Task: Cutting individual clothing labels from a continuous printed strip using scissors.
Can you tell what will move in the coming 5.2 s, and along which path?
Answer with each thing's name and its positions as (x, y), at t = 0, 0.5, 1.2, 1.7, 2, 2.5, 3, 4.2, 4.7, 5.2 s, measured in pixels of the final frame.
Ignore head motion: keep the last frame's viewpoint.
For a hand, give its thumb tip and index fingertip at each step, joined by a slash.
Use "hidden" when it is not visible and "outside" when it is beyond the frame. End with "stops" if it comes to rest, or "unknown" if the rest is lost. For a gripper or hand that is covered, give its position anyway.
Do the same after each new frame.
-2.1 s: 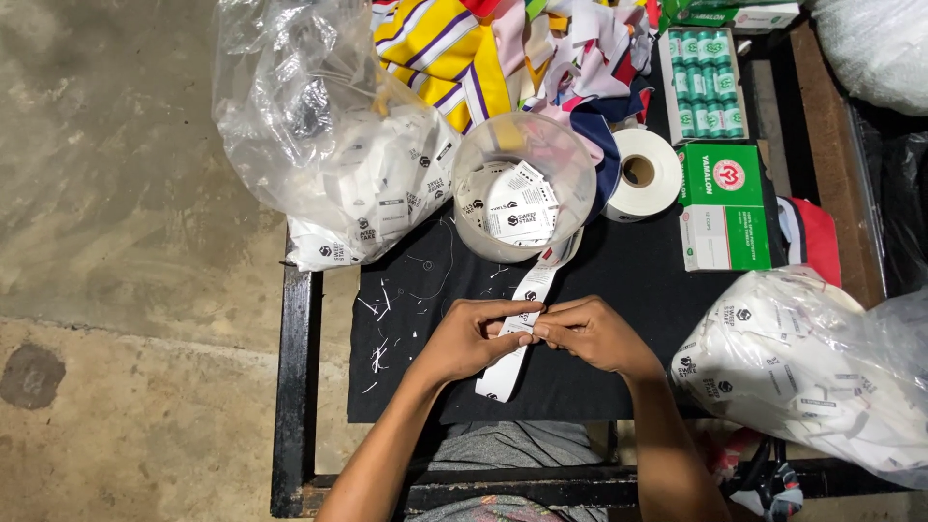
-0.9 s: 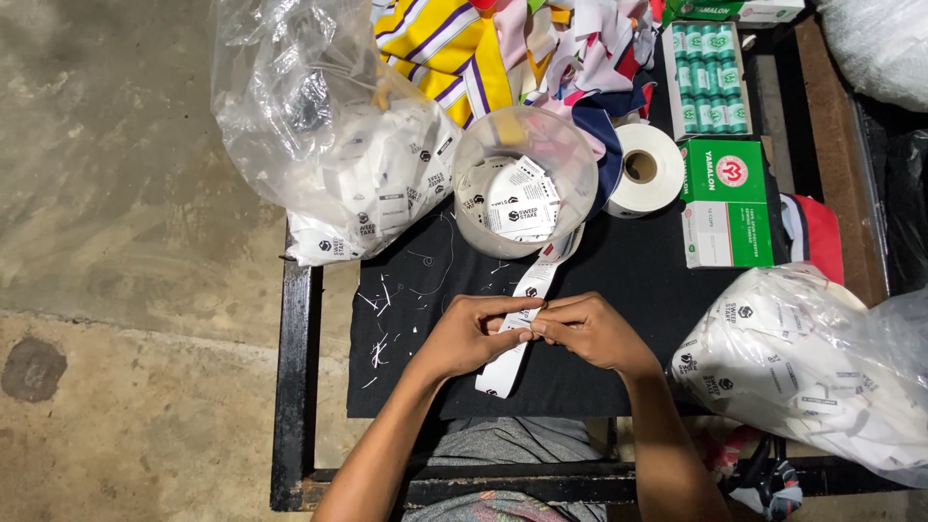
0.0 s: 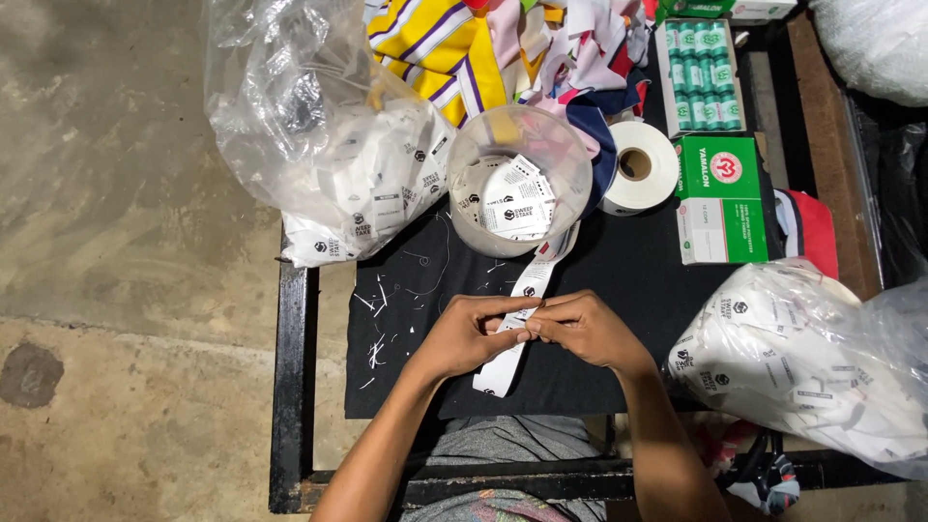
long white printed label strip: (525, 297) (527, 296) (528, 296) (529, 296) (527, 296) (563, 275) stops
small green-handled thread snips: hidden hidden hidden hidden hidden (568, 320) (545, 323) (569, 323) (578, 306) (548, 315)
white printed clothing label: hidden hidden hidden hidden hidden (497, 345) (486, 303) (509, 330) (488, 293) hidden
left hand: (520, 337)/(532, 304) (521, 338)/(533, 303) (522, 339)/(536, 303) (522, 341)/(536, 305) (523, 339)/(537, 304) (518, 326)/(517, 269) (458, 267)/(455, 245) (503, 337)/(512, 305) (486, 302)/(481, 287) (530, 190)/(539, 175)
right hand: (533, 324)/(515, 322) (531, 324)/(517, 332) (529, 324)/(524, 338) (528, 322)/(535, 343) (528, 324)/(529, 343) (530, 336)/(528, 321) (497, 333)/(520, 349) (534, 326)/(516, 315) (544, 308)/(528, 289) (520, 320)/(506, 310)

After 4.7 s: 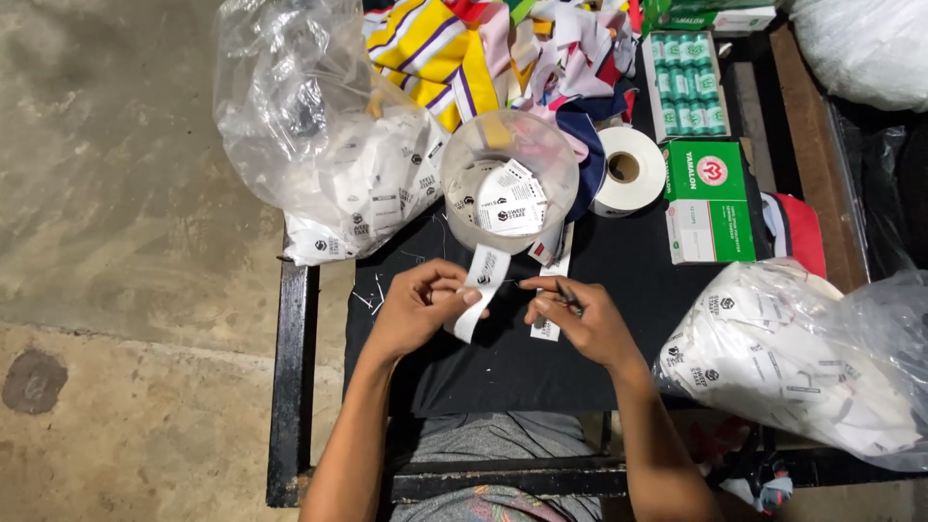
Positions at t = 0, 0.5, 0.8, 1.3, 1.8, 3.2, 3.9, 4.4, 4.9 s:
long white printed label strip: (552, 278) (552, 278) (552, 278) (552, 278) (552, 278) (542, 255) (530, 286) (538, 296) (521, 268)
small green-handled thread snips: (567, 300) (539, 310) (538, 312) (536, 312) (536, 314) (636, 247) (640, 251) (632, 250) (581, 284)
left hand: (479, 296)/(474, 282) (517, 185)/(525, 171) (507, 193)/(518, 191) (502, 199)/(513, 197) (518, 177)/(524, 173) (515, 306)/(533, 275) (511, 354)/(500, 353) (523, 377)/(518, 371) (495, 332)/(488, 325)
right hand: (534, 302)/(520, 284) (512, 315)/(499, 305) (514, 318)/(498, 305) (510, 318)/(496, 304) (511, 319)/(498, 306) (625, 232)/(612, 212) (629, 241)/(615, 228) (619, 235)/(608, 212) (549, 274)/(546, 267)

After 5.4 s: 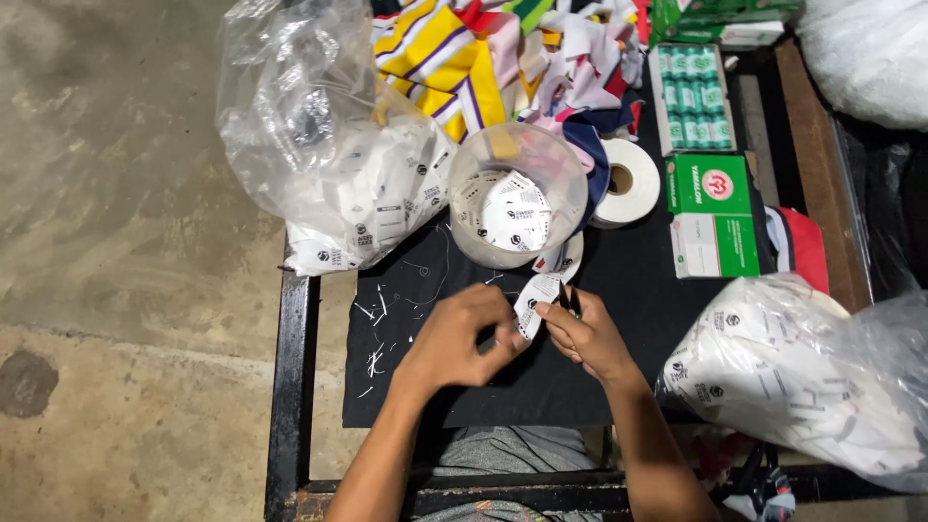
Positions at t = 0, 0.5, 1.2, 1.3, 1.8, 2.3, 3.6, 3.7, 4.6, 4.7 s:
long white printed label strip: (536, 297) (531, 315) (521, 294) (519, 294) (517, 300) (503, 299) (516, 300) stops
small green-handled thread snips: (568, 302) (570, 302) (585, 330) (589, 331) (565, 333) hidden hidden hidden hidden hidden
left hand: (516, 338)/(502, 341) (524, 344)/(512, 311) (519, 324)/(524, 312) (516, 322)/(522, 308) (511, 337)/(520, 313) (505, 323)/(512, 298) (513, 336)/(525, 312) stops
right hand: (537, 303)/(553, 321) (539, 300)/(550, 322) (563, 288)/(533, 294) (569, 292)/(538, 292) (546, 317)/(530, 327) (552, 326)/(526, 319) stops

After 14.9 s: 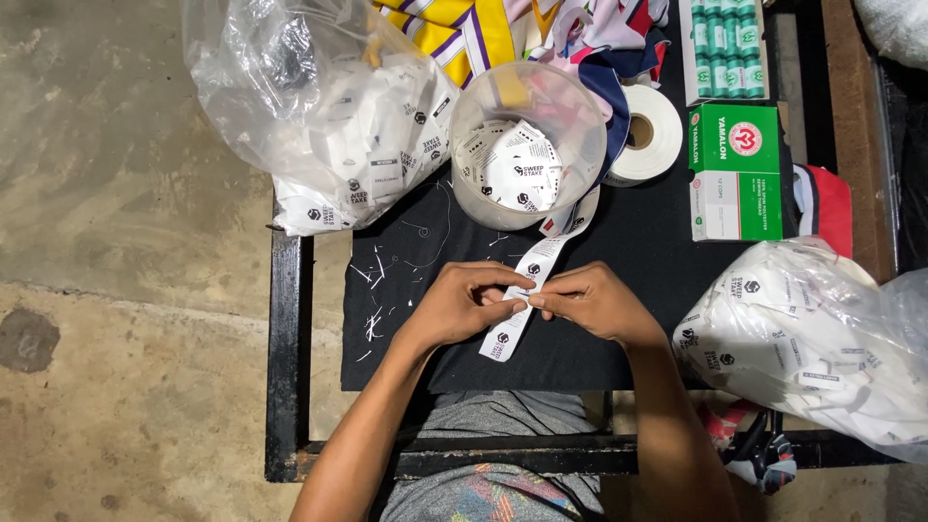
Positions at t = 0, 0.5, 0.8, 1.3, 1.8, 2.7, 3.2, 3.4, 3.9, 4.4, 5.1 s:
long white printed label strip: (531, 274) (530, 275) (531, 276) (530, 275) (531, 278) (533, 275) (534, 282) (535, 281) (533, 277) (553, 257) (553, 257)
white printed clothing label: hidden hidden hidden hidden hidden hidden hidden hidden hidden (498, 324) (521, 293)
left hand: (522, 307)/(531, 290) (522, 307)/(532, 290) (521, 307)/(531, 290) (521, 305)/(532, 288) (522, 307)/(533, 288) (521, 305)/(533, 285) (522, 308)/(537, 290) (521, 308)/(535, 287) (522, 309)/(534, 286) (511, 311)/(519, 262) (522, 292)/(521, 245)
right hand: (535, 300)/(532, 312) (533, 300)/(533, 312) (532, 301)/(535, 315) (531, 300)/(534, 313) (531, 301)/(528, 309) (531, 305)/(535, 318) (529, 307)/(537, 320) (529, 306)/(536, 319) (530, 308)/(526, 310) (548, 302)/(533, 301) (531, 289)/(530, 287)

